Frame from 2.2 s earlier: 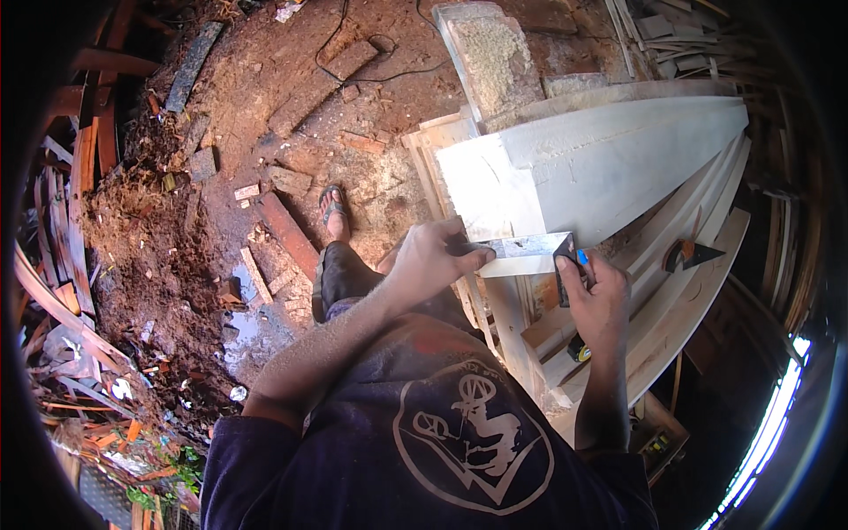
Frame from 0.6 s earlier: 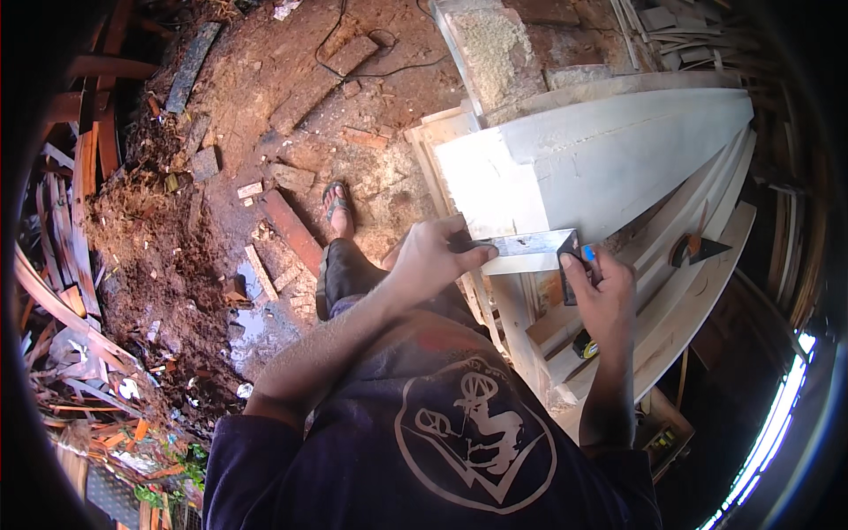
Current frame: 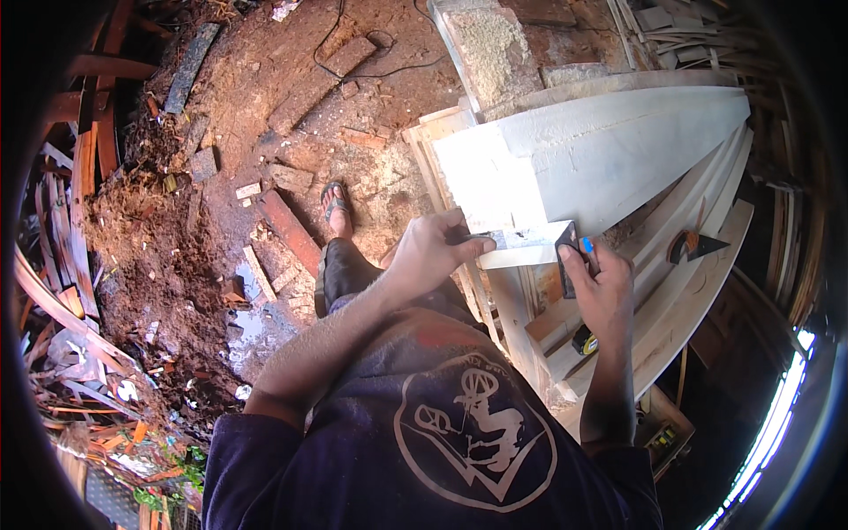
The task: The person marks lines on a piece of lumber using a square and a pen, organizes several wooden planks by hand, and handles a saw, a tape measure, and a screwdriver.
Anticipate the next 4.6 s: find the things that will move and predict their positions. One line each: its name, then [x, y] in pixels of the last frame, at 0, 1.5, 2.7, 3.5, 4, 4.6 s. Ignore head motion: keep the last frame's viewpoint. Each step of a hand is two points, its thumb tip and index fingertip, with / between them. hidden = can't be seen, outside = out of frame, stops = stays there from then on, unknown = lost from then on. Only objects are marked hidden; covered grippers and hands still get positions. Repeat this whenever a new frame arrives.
metal try square with black handle: [533, 236] [532, 236] [570, 276] [543, 234] [537, 236] [532, 238]
blue pen: [588, 249] [592, 245] [524, 220] [612, 216] [579, 221] [561, 223]
right hand: [566, 249]/[574, 254] [569, 248]/[573, 253] [497, 224]/[498, 219] [587, 217]/[586, 212] [558, 221]/[555, 224] [535, 225]/[535, 225]

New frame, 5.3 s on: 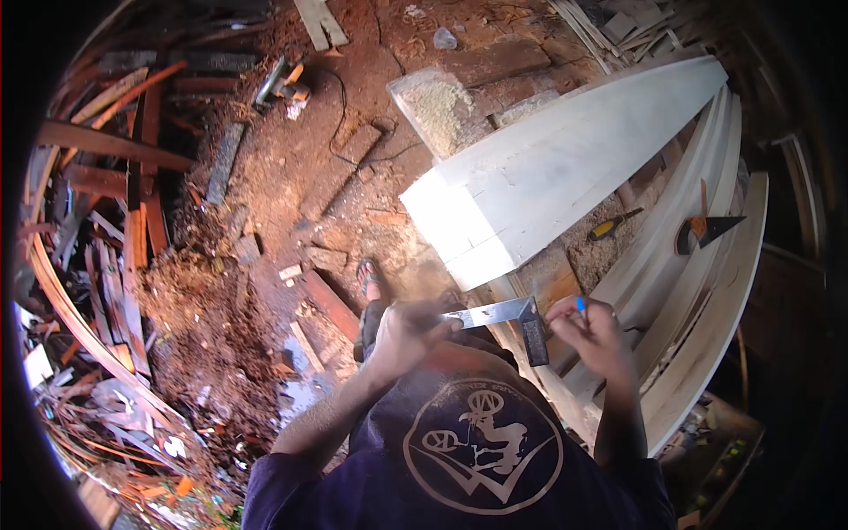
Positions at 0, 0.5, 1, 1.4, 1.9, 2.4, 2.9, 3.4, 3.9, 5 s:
metal try square with black handle: [501, 314] [482, 255] [476, 223] [481, 225] [481, 225] [483, 223] [487, 225] [490, 224] [452, 238] [461, 231]
blue pen: [582, 309] [544, 264] [540, 224] [543, 226] [542, 227] [540, 224] [540, 182] [503, 178] [450, 217] [466, 204]
left hand: [455, 325]/[442, 327] [434, 280]/[429, 281] [436, 245]/[428, 249] [440, 243]/[426, 246] [440, 245]/[426, 249] [436, 249]/[429, 253] [438, 244]/[428, 251] [440, 246]/[435, 246] stops
right hand: [554, 321]/[555, 321] [524, 271]/[537, 262] [513, 230]/[525, 226] [514, 232]/[524, 229] [513, 232]/[523, 231] [511, 231]/[525, 232] [538, 159]/[524, 174] [484, 186]/[491, 184] [438, 224]/[443, 219] [453, 211]/[458, 207]

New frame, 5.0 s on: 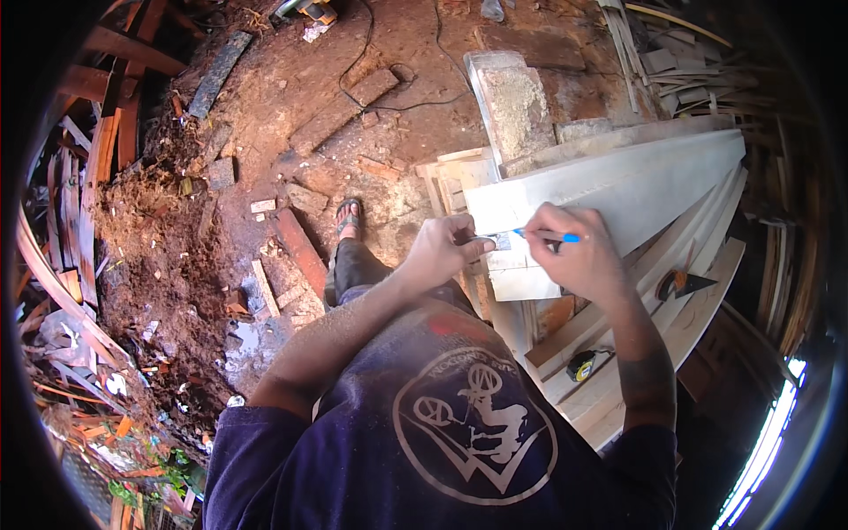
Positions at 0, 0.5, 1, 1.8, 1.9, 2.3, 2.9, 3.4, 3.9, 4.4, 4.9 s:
metal try square with black handle: [510, 241] [537, 241] [544, 369] [649, 374] [660, 383] [628, 392] hidden hidden hidden hidden hidden
blue pen: [547, 235] [644, 245] [641, 350] [645, 422] [644, 424] [612, 426] [611, 428] [609, 430] [628, 420] [617, 409] [629, 422]
left hand: [490, 246]/[474, 241] [483, 254]/[469, 252] [511, 352]/[507, 338] [510, 196]/[519, 193] [461, 148]/[464, 153] [313, 196]/[312, 201] [391, 241]/[393, 240] [343, 286]/[350, 283] [342, 302]/[349, 296] [335, 285]/[336, 282] [330, 289]/[330, 286]
right hand: [532, 236]/[538, 234] [634, 232]/[624, 230] [663, 348]/[635, 344] [641, 406]/[635, 401] [647, 411]/[640, 405] [616, 414]/[610, 406] [559, 420]/[550, 418] [612, 419]/[604, 412] [634, 404]/[624, 399] [618, 394]/[608, 392] [627, 415]/[619, 415]

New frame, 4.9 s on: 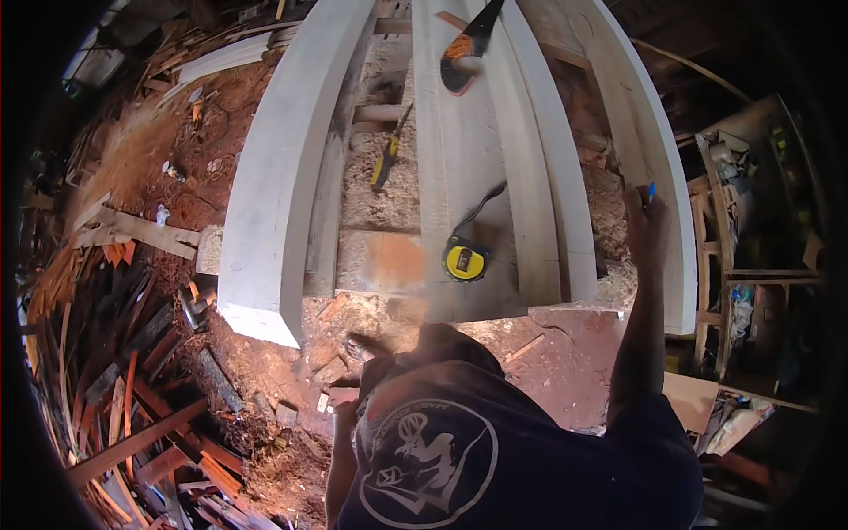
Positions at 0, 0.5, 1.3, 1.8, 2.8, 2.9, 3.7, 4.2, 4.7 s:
blue pen: [651, 193] hidden hidden [540, 266] [114, 429] [257, 346] [292, 217] [290, 220] [306, 215]
left hand: [359, 406]/[360, 405] [348, 396]/[350, 395] [341, 397]/[345, 392] [294, 373]/[293, 371] [266, 373]/[270, 374] [262, 372]/[266, 372] [182, 328]/[185, 331] [188, 284]/[191, 285] [167, 198]/[170, 202]
right hand: [632, 193]/[631, 204] [608, 242]/[612, 248] [614, 252]/[619, 256] [497, 234]/[504, 272] [123, 404]/[145, 388] [247, 319]/[266, 306] [290, 196]/[304, 198] [294, 196]/[305, 202] [311, 200]/[327, 214]

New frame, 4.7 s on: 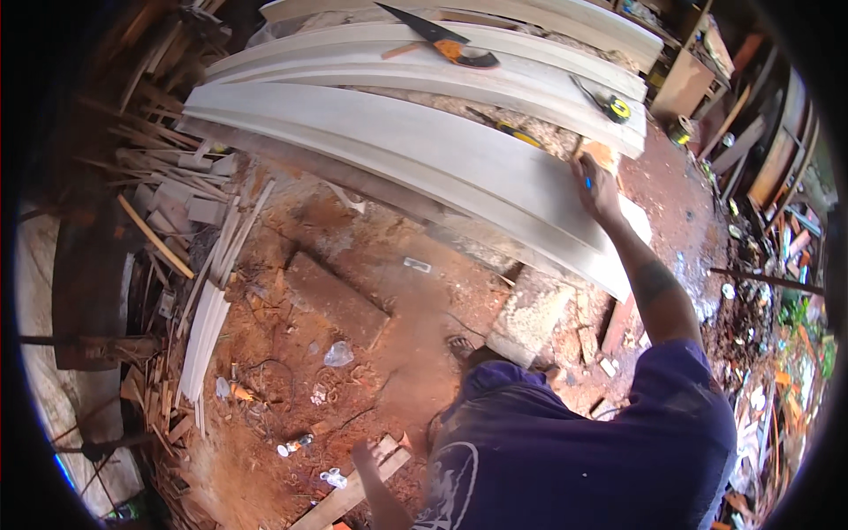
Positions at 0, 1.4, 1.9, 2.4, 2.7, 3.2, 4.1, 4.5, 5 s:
blue pen: [587, 182] [680, 139] [629, 74] [626, 73] [629, 84] [633, 108] [619, 145] [563, 124] [492, 89]
long grooved pale wooden plank: [450, 69] [450, 69] [515, 82] [526, 68] [514, 78] [528, 100] [520, 92] stops
hand saw with orange and black handle: [443, 41] [443, 41] [443, 41] [443, 41] [443, 41] [443, 41] [443, 41] [443, 41] [442, 62]
left hand: [369, 433]/[375, 432] [568, 394]/[563, 392] [646, 268]/[638, 266] [651, 155]/[646, 152] [645, 188]/[635, 178] [648, 221]/[641, 211] [593, 337]/[589, 332] [593, 344]/[587, 338] [624, 377]/[619, 376]
right hand: [588, 163]/[594, 164] [678, 141]/[671, 150] [633, 73]/[633, 86] [627, 72]/[626, 83] [626, 84]/[628, 93] [632, 106]/[633, 117] [624, 165]/[613, 139] [566, 127]/[561, 113] [483, 101]/[482, 91]

